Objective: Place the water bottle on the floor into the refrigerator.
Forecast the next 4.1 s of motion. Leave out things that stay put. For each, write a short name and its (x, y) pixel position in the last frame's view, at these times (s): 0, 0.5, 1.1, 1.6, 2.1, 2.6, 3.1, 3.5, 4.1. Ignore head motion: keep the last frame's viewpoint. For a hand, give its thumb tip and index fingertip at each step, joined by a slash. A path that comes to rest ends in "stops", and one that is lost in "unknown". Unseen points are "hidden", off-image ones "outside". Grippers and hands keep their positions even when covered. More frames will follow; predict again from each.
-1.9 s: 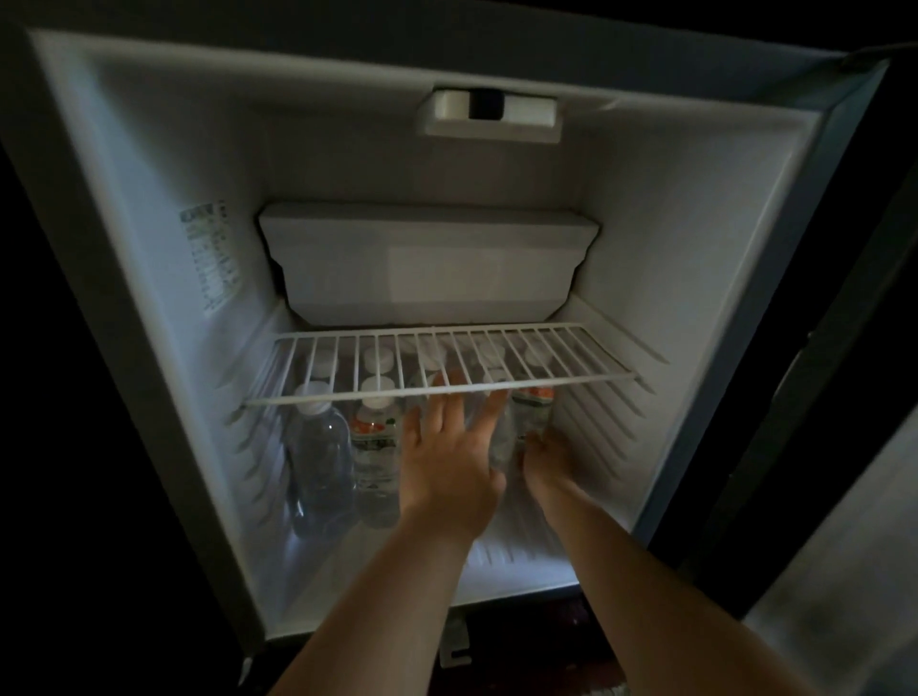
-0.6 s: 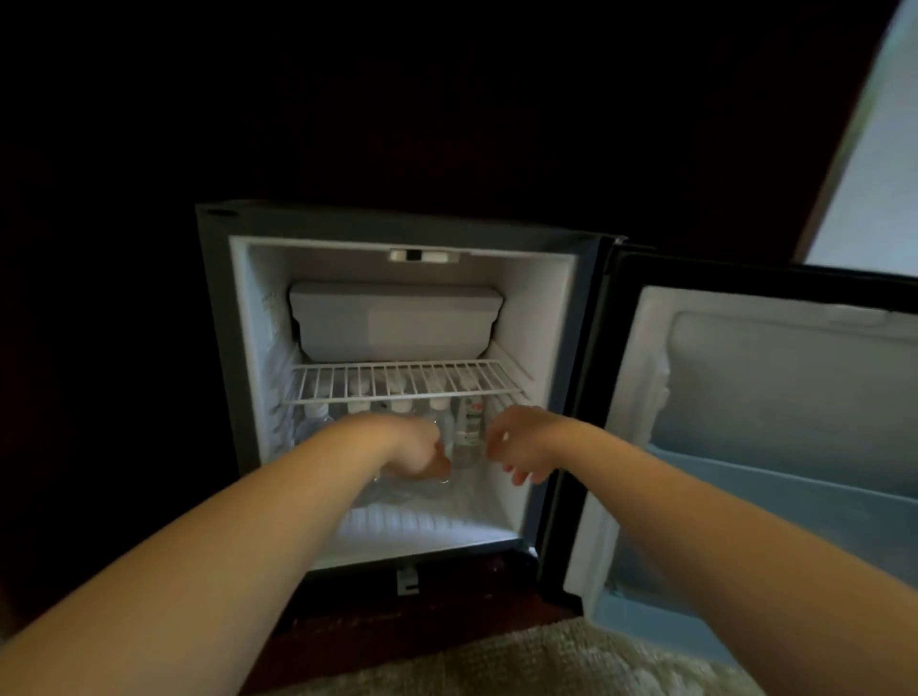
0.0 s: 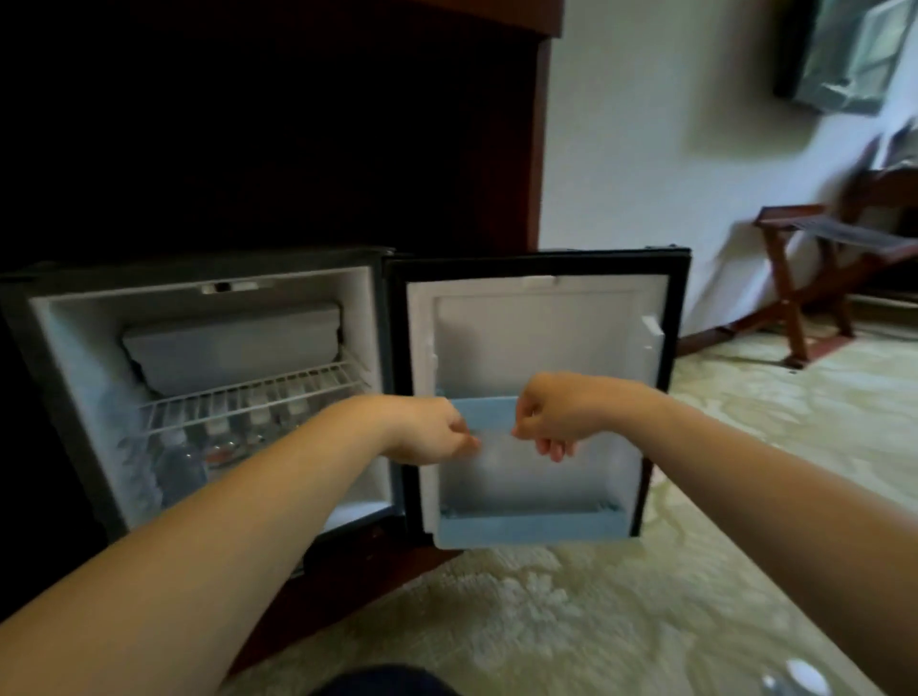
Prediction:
clear water bottle with white cap: hidden outside outside outside outside (768, 539) (445, 409) (322, 394) (281, 415)
left hand: (482, 439)/(464, 450) (717, 633)/(670, 638) outside outside outside (760, 587)/(705, 516) (468, 454)/(445, 425) (361, 428)/(335, 409) (308, 435)/(286, 432)
right hand: (512, 428)/(531, 445) (787, 625)/(821, 642) outside outside outside (763, 442)/(783, 440) (463, 322)/(486, 331) (311, 332)/(344, 328) (280, 367)/(298, 372)

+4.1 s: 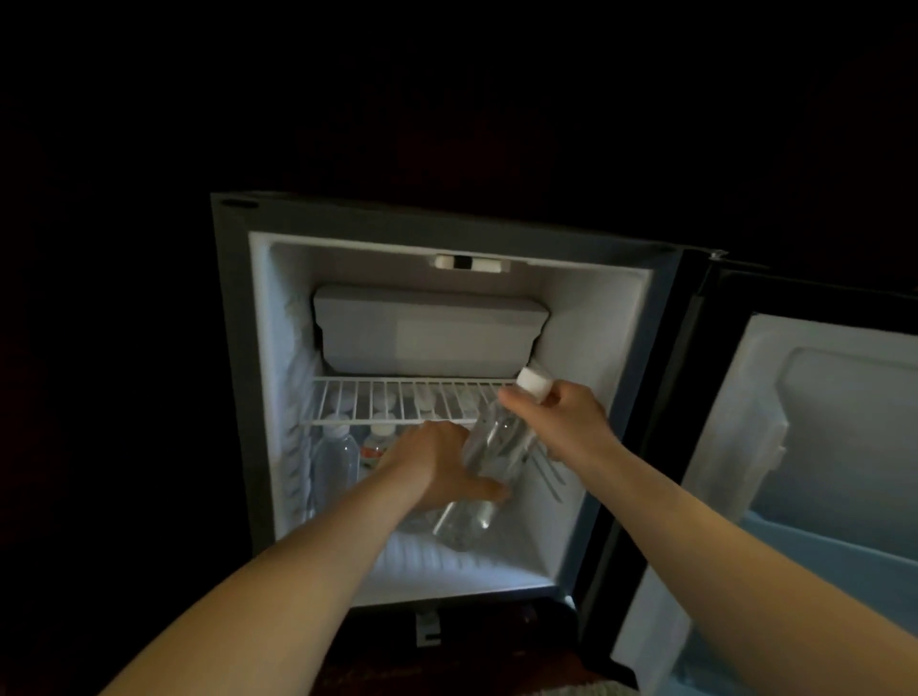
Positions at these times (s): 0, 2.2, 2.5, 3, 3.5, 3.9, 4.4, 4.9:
clear water bottle with white cap: (491, 456) (508, 464) stops
left hand: (510, 489)/(472, 467) (494, 529)/(488, 485) (494, 531)/(494, 518) (482, 531)/(470, 549) (719, 562)/(696, 601) unknown
right hand: (499, 386)/(512, 396) (517, 484)/(508, 502) (510, 489)/(510, 504) (510, 474)/(501, 484) (717, 491)/(681, 514) outside unknown

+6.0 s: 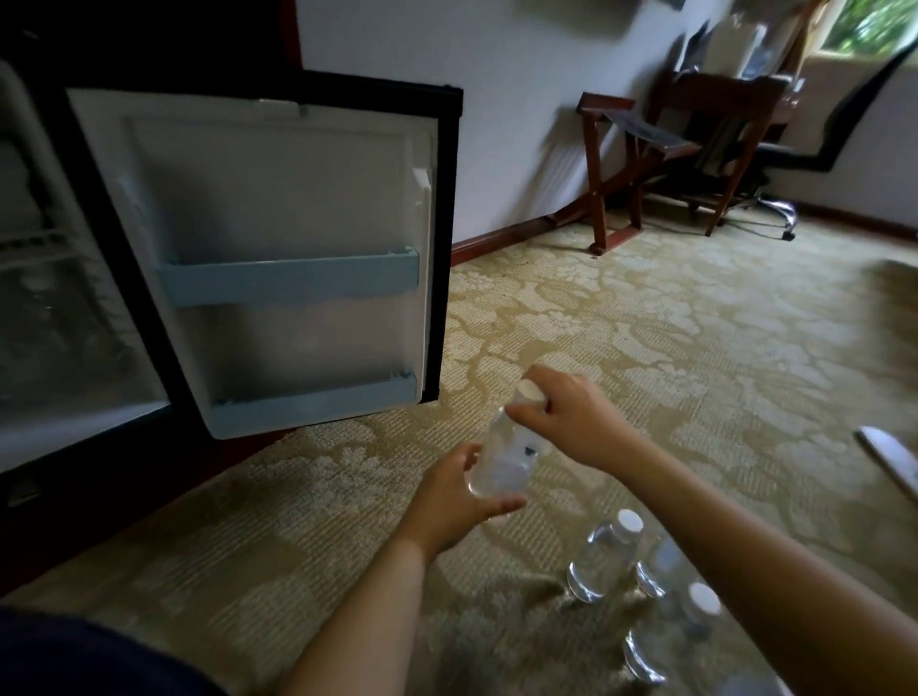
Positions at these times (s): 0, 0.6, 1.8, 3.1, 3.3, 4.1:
clear water bottle with white cap: (508, 448) (331, 300) outside outside outside outside
left hand: (527, 499)/(499, 452) (380, 333)/(361, 301) outside outside outside outside
right hand: (506, 402)/(525, 404) (331, 204)/(366, 217) outside outside outside outside

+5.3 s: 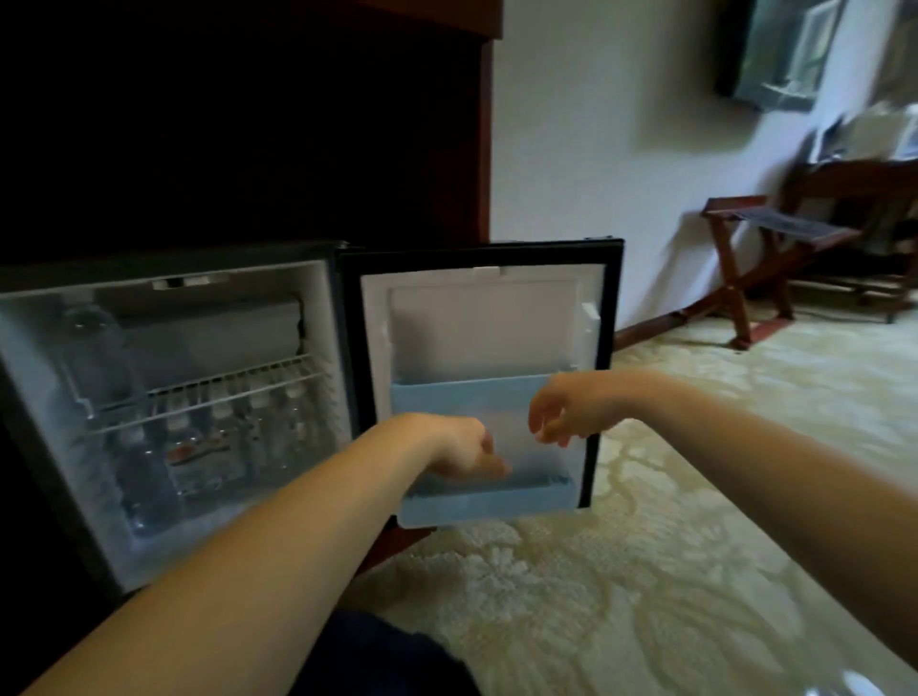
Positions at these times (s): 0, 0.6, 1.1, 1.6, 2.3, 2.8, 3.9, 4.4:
clear water bottle with white cap: hidden outside outside (801, 686) (643, 466) (416, 358) (156, 364) (152, 352)
left hand: (510, 465)/(486, 465) (783, 674)/(740, 669) outside/(728, 685) outside/(722, 644) (665, 509)/(630, 443) (445, 398)/(434, 341) (186, 372)/(171, 360) (166, 369)/(148, 357)
right hand: (535, 435)/(531, 435) (827, 629)/(816, 612) outside/(835, 679) (770, 626)/(802, 627) (646, 395)/(661, 391) (422, 280)/(443, 264) (138, 339)/(160, 314) (133, 351)/(144, 313)

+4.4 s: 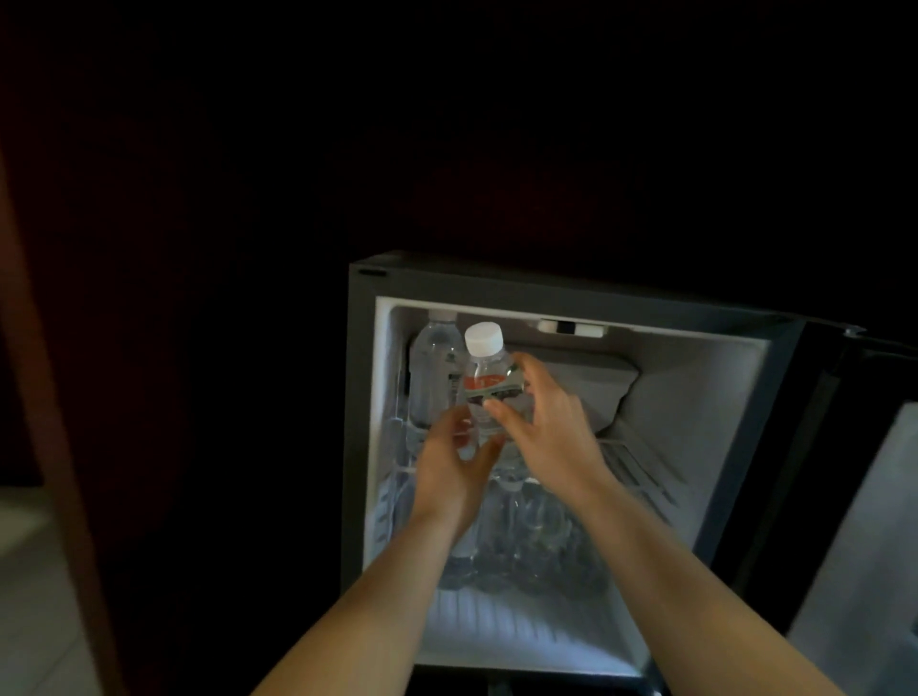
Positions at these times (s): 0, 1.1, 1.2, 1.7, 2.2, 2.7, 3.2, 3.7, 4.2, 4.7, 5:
clear water bottle with white cap: (491, 399) (487, 381) stops
left hand: (504, 430)/(482, 402) (477, 435)/(479, 402) (480, 430)/(496, 430) (571, 509)/(562, 537) outside unknown
right hand: (484, 398)/(502, 351) (481, 381)/(493, 362) (493, 389)/(520, 361) (600, 532)/(595, 528) outside unknown

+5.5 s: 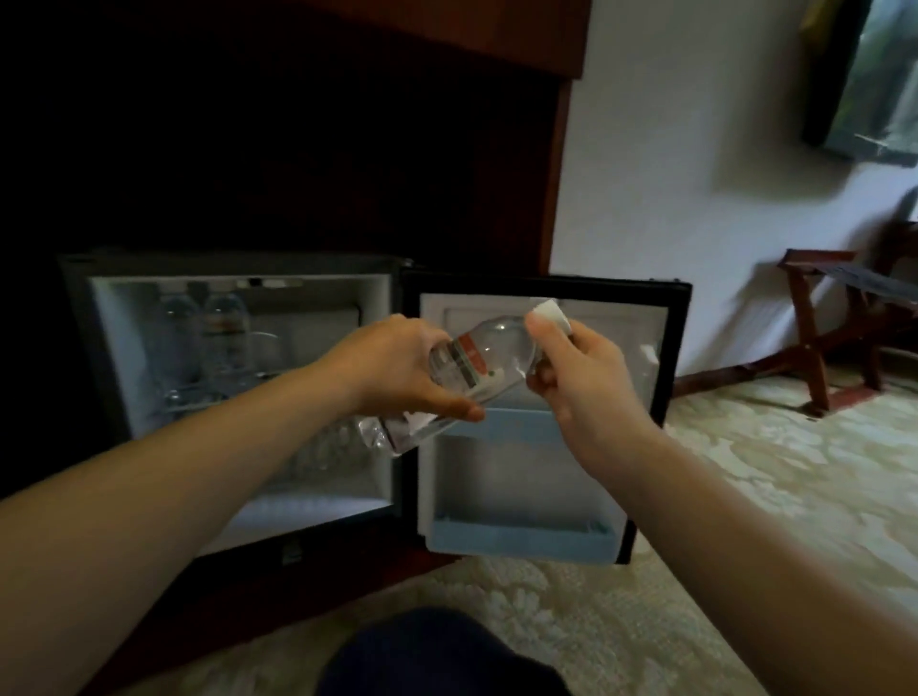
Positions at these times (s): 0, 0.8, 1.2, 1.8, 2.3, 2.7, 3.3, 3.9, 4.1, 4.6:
clear water bottle with white cap: (466, 376) (259, 347) (293, 335) (298, 337) (287, 333) (287, 334) (261, 327) stops
left hand: (487, 417)/(458, 380) (288, 343)/(269, 364) (276, 349)/(271, 335) (284, 368)/(270, 344) (278, 372)/(271, 352) (263, 368)/(240, 351) (246, 369)/(206, 342) (245, 372)/(211, 348) (244, 373)/(236, 369) (295, 395)/(290, 412)
right hand: (524, 319)/(516, 340) (269, 310)/(299, 306) (305, 317)/(313, 318) (304, 316)/(314, 316) (274, 321)/(302, 321) (275, 320)/(296, 317) (247, 318)/(258, 306) (257, 331)/(279, 309) (270, 342)/(288, 330) (329, 404)/(333, 402)

